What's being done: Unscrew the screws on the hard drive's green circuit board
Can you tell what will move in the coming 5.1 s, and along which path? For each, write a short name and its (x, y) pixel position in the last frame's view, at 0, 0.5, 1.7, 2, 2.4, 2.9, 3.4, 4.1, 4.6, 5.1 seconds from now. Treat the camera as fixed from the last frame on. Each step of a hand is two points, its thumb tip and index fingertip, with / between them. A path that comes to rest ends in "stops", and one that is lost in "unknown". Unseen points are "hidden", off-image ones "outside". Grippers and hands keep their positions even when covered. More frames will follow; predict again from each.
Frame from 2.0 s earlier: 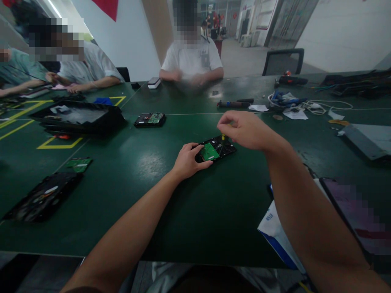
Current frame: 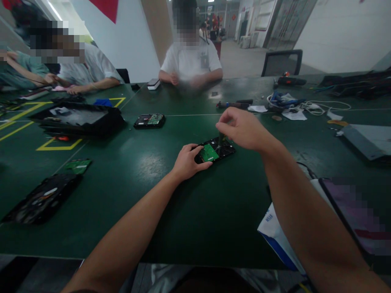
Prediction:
right hand: (217, 125)/(220, 126) (218, 123)/(219, 126) (217, 123)/(215, 127) (217, 123)/(218, 128) (216, 125)/(216, 126) (216, 122)/(211, 125) (216, 121)/(215, 127) (215, 121)/(213, 126) (214, 123)/(217, 129) (214, 128)/(220, 128)

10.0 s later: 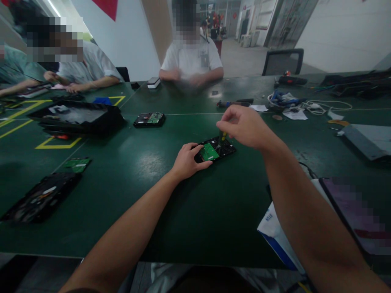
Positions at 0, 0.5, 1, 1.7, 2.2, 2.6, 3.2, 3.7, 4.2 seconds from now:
right hand: (216, 124)/(223, 124) (217, 124)/(220, 124) (216, 121)/(213, 125) (217, 119)/(213, 125) (218, 123)/(221, 124) (221, 123)/(221, 127) (224, 136)/(221, 133) stops

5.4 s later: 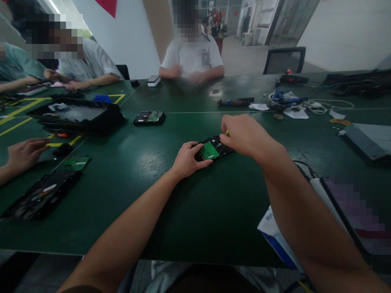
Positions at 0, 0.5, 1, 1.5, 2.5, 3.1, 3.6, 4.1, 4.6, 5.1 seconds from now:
right hand: (224, 134)/(224, 130) (222, 134)/(224, 128) (218, 138)/(216, 129) (221, 128)/(218, 125) (222, 120)/(215, 122) (220, 119)/(216, 124) (218, 121)/(220, 124) (217, 121)/(218, 123) (218, 120)/(214, 122) (216, 119)/(215, 124)

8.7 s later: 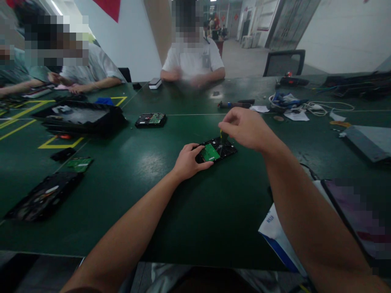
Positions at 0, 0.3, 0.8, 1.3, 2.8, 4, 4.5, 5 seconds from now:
right hand: (219, 124)/(222, 126) (217, 122)/(214, 125) (216, 125)/(218, 127) (218, 127)/(221, 127) (216, 123)/(218, 127) stops

